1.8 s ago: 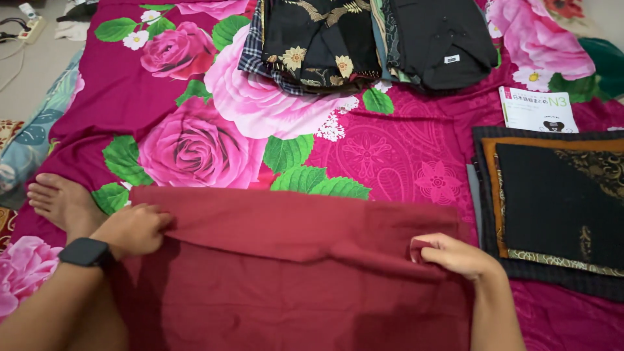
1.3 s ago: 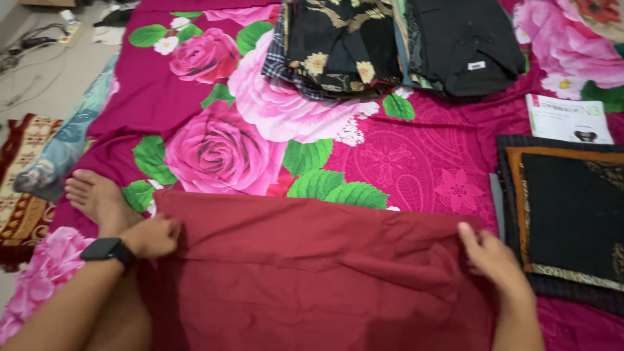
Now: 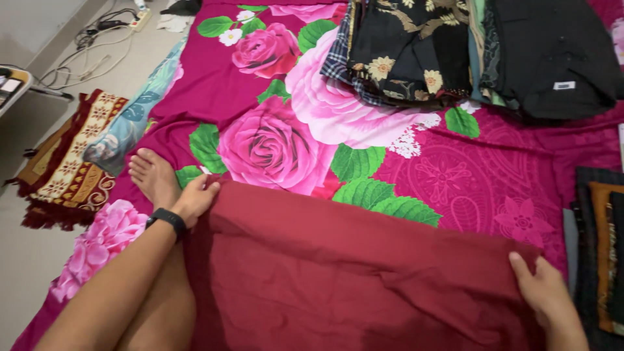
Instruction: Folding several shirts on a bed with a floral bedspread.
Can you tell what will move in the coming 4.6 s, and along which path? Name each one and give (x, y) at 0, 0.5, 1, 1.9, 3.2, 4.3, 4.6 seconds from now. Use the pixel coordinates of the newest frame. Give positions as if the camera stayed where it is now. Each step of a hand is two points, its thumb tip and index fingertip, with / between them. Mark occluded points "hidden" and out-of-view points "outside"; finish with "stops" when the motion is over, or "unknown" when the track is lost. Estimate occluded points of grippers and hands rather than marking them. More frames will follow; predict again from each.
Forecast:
dark red shirt: (356, 279) (356, 277) (347, 276) (365, 274) (344, 272) (343, 294) (359, 284)
left hand: (219, 182)/(222, 180) (220, 179)/(222, 182) (225, 179)/(226, 188) (290, 209)/(292, 203) (426, 254)/(428, 222) (404, 245)/(405, 216) (320, 212)/(311, 184)
right hand: (515, 255)/(522, 262) (523, 240)/(526, 243) (516, 242)/(538, 250) (463, 244)/(468, 237) (431, 242)/(453, 217) (463, 237)/(488, 218) (465, 234)/(488, 218)

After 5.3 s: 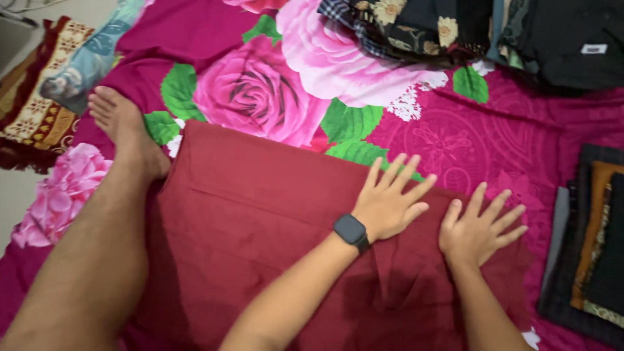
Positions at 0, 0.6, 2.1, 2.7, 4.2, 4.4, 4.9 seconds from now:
dark red shirt: (327, 252) (335, 253) (314, 240) (309, 243) (311, 261) stops
left hand: (414, 202)/(421, 168) (269, 136)/(245, 109) (293, 163)/(286, 136) (338, 179)/(338, 150) (400, 214)/(392, 205) (405, 221)/(399, 203) (401, 210)/(396, 202)
right hand: (456, 201)/(486, 183) (454, 200)/(484, 182) (429, 197)/(455, 171) (436, 197)/(460, 172) (484, 247)/(492, 253) (484, 246)/(489, 249) (490, 244)/(492, 247)

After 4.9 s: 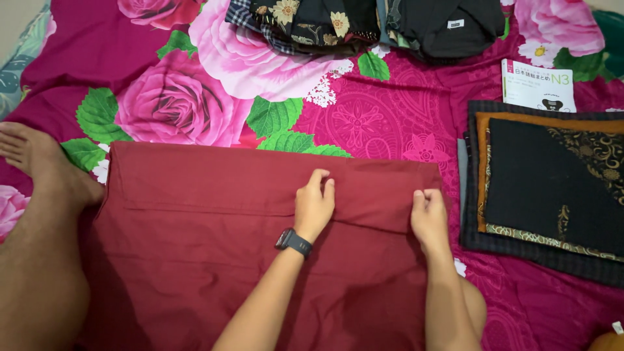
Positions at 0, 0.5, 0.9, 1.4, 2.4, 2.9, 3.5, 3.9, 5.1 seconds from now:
dark red shirt: (263, 249) (264, 243) (266, 237) (272, 243) (290, 258) (301, 226) (311, 168) (294, 166) (296, 184)
left hand: (332, 180)/(327, 174) (329, 178)/(321, 171) (367, 193)/(371, 170) (359, 194)/(357, 165) (191, 199)/(176, 176) (167, 154)/(166, 139) (166, 65)/(162, 49) (277, 126)/(267, 100) (171, 223)/(126, 205)
right hand: (413, 194)/(417, 197) (411, 198)/(419, 199) (372, 193)/(387, 168) (364, 198)/(382, 171) (429, 215)/(453, 185) (433, 162)/(446, 157) (469, 91)/(487, 85) (355, 133)/(373, 105) outside/(390, 314)

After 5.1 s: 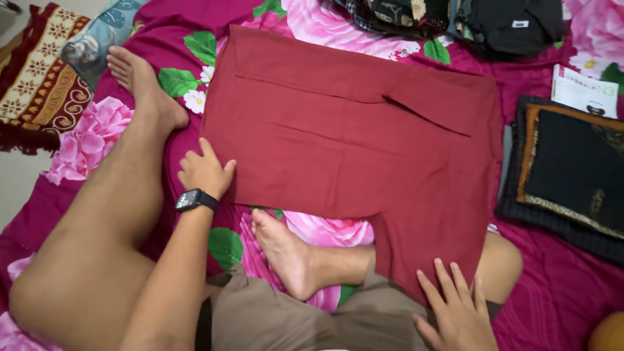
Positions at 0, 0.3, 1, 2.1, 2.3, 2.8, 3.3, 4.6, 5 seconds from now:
dark red shirt: (351, 141) (347, 142) (345, 123) (341, 103) (339, 103) (344, 133) (338, 125) (357, 123) (347, 123)
left hand: (234, 161)/(202, 138) (212, 161)/(192, 147) (217, 140)/(215, 137) (195, 121)/(192, 127) (185, 114)/(185, 120) (198, 131)/(190, 133) (219, 102)/(204, 95) (340, 155)/(340, 128) (268, 129)/(259, 102)
right hand: (416, 317)/(417, 268) (437, 296)/(435, 280) (469, 148)/(472, 143) (469, 168)/(472, 183) (478, 178)/(477, 190) (465, 211)/(475, 223) (451, 141)/(467, 136) (345, 172)/(352, 142) (361, 186)/(353, 164)

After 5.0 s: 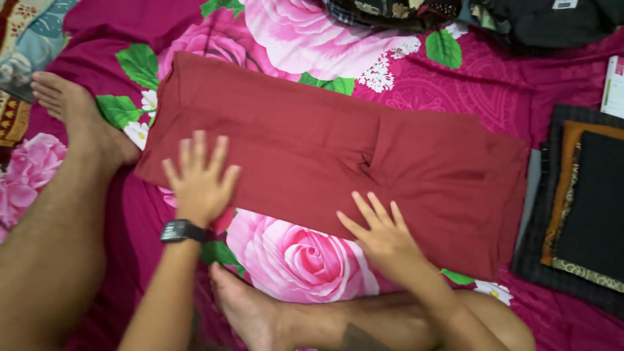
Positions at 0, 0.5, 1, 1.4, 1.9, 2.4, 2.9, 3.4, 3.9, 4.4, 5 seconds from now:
dark red shirt: (336, 158) (343, 157) (345, 155) (343, 161) (334, 165) (332, 163) (333, 161) (335, 163) (328, 161) (344, 167) (350, 170)
left hand: (239, 171)/(223, 138) (350, 146)/(349, 129) (413, 123)/(410, 110) (386, 223)/(408, 196) (388, 184)/(379, 165) (389, 196)/(386, 182) (383, 191)/(371, 166) (392, 200)/(370, 161) (356, 192)/(353, 168) (303, 170)/(290, 136) (239, 156)/(213, 133)
right hand: (356, 241)/(346, 212) (486, 152)/(502, 141) (483, 151)/(494, 140) (519, 174)/(508, 179) (477, 197)/(498, 176) (478, 190)/(493, 171) (478, 190)/(496, 168) (398, 191)/(424, 162) (397, 190)/(420, 163) (403, 190)/(429, 162) (406, 191)/(434, 164)

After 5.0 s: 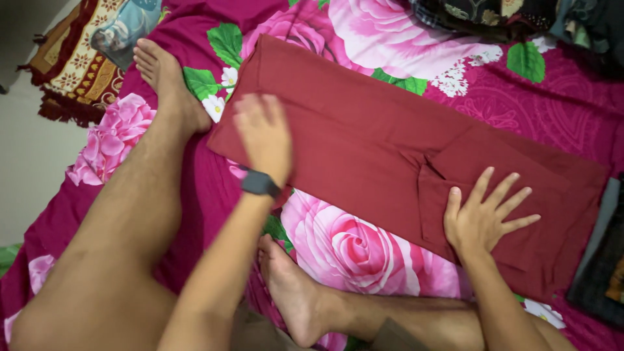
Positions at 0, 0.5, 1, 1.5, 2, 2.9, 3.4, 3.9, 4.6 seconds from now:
dark red shirt: (402, 161) (387, 158) (385, 164) (385, 156) (387, 155) (387, 148) (391, 152) (400, 165) (407, 166)
left hand: (293, 130)/(275, 103) (415, 232)/(424, 192) (400, 228)/(393, 216) (418, 253)/(403, 235) (414, 245)/(408, 231) (413, 246)/(404, 234) (347, 212)/(339, 203) (291, 187)/(283, 171) (232, 159)/(223, 142)
right hand: (453, 192)/(488, 169) (473, 261)/(496, 225) (437, 250)/(449, 254) (420, 249)/(432, 254) (421, 249)/(431, 252) (506, 296)/(532, 301) (492, 281)/(511, 289) (491, 283)/(511, 293) (495, 282)/(517, 293)

